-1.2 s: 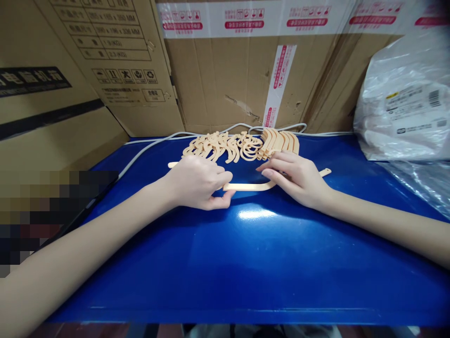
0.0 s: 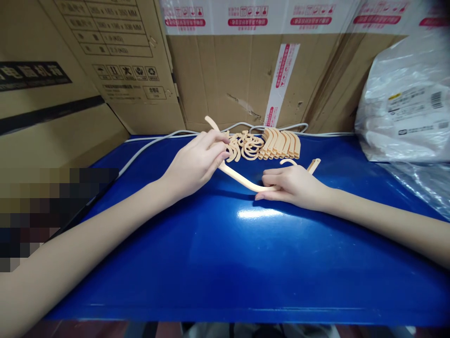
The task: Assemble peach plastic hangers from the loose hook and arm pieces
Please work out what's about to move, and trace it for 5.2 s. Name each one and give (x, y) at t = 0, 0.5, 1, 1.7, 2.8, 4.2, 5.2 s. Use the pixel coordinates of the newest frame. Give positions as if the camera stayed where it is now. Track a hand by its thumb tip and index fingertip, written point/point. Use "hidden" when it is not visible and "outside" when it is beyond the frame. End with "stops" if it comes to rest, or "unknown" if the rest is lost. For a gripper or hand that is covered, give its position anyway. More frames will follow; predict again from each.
peach hanger hook: (288, 161) (284, 162) (282, 162) (279, 162) (279, 183) (268, 177) (255, 173)
left hand: (226, 153)/(228, 154) (243, 187)/(233, 173) (242, 192)/(240, 178) (243, 198)/(255, 184) (254, 197)/(234, 187) (232, 183)/(234, 184) (234, 183)/(237, 184)
right hand: (257, 201)/(275, 195) (256, 200)/(275, 196) (256, 201)/(272, 196) (257, 205)/(274, 196) (255, 195)/(271, 186) (255, 189)/(274, 180) (255, 197)/(263, 188)

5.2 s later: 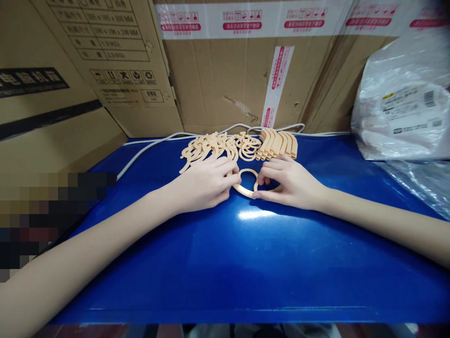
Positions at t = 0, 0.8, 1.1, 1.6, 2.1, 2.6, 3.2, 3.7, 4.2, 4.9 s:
peach curved hanger body: (247, 193) (243, 198) (244, 199) (243, 203) (239, 207) (239, 208) (239, 207) (239, 207) (239, 208) (208, 216)
peach hanger hook: (252, 174) (244, 178) (245, 179) (243, 184) (240, 186) (239, 186) (239, 185) (239, 186) (239, 186) (224, 195)
peach flat hanger arm piece: hidden hidden hidden hidden hidden hidden hidden (219, 143) (229, 105) (298, 162)
left hand: (231, 185)/(234, 185) (233, 179)/(231, 175) (233, 180)/(233, 176) (223, 184)/(235, 181) (218, 187)/(222, 189) (217, 188)/(223, 190) (219, 188)/(225, 189) (219, 189)/(225, 190) (217, 189)/(224, 190) (203, 187)/(212, 187)
right hand: (253, 198)/(261, 189) (258, 198)/(250, 189) (257, 187)/(253, 184) (255, 159)/(250, 150) (241, 152)/(241, 145) (242, 148)/(241, 145) (221, 148)/(224, 141) (218, 147)/(218, 138) (245, 107)/(234, 92) (303, 162)/(321, 183)

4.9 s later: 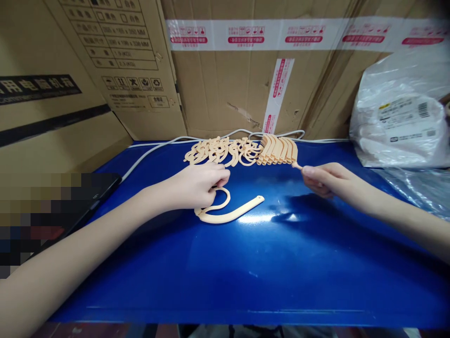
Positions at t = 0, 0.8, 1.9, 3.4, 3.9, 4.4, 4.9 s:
peach curved hanger body: (211, 218) (241, 205) (246, 198) stops
peach flat hanger arm piece: (299, 167) hidden (265, 186) (271, 185) (272, 184) (270, 186) (264, 183)
left hand: (207, 189)/(216, 190) (251, 207)/(242, 208) (256, 201)/(248, 207) (253, 199)/(249, 205) (257, 201)/(252, 205) stops
right hand: (303, 168)/(321, 188) (261, 186)/(267, 190) (264, 191)/(259, 192) (262, 194)/(263, 194) (266, 190)/(267, 190) (266, 182)/(267, 187) (267, 185)/(265, 187)

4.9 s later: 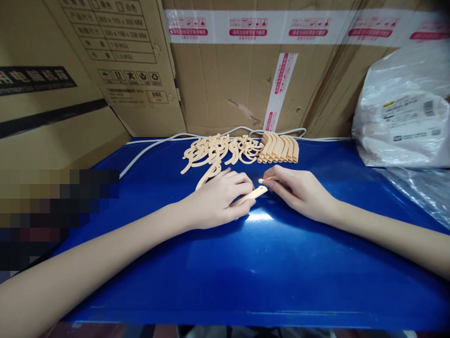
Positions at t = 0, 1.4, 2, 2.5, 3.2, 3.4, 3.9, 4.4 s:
peach flat hanger arm piece: (264, 181) (268, 190) (267, 188) (268, 185) (269, 190) (269, 190) (270, 190) (273, 193)
right hand: (267, 183)/(265, 186) (263, 199)/(254, 194) (263, 197)/(258, 191) (261, 195)/(260, 189) (266, 199)/(262, 192) (266, 199)/(263, 191) (266, 198)/(262, 189) (261, 200)/(268, 203)

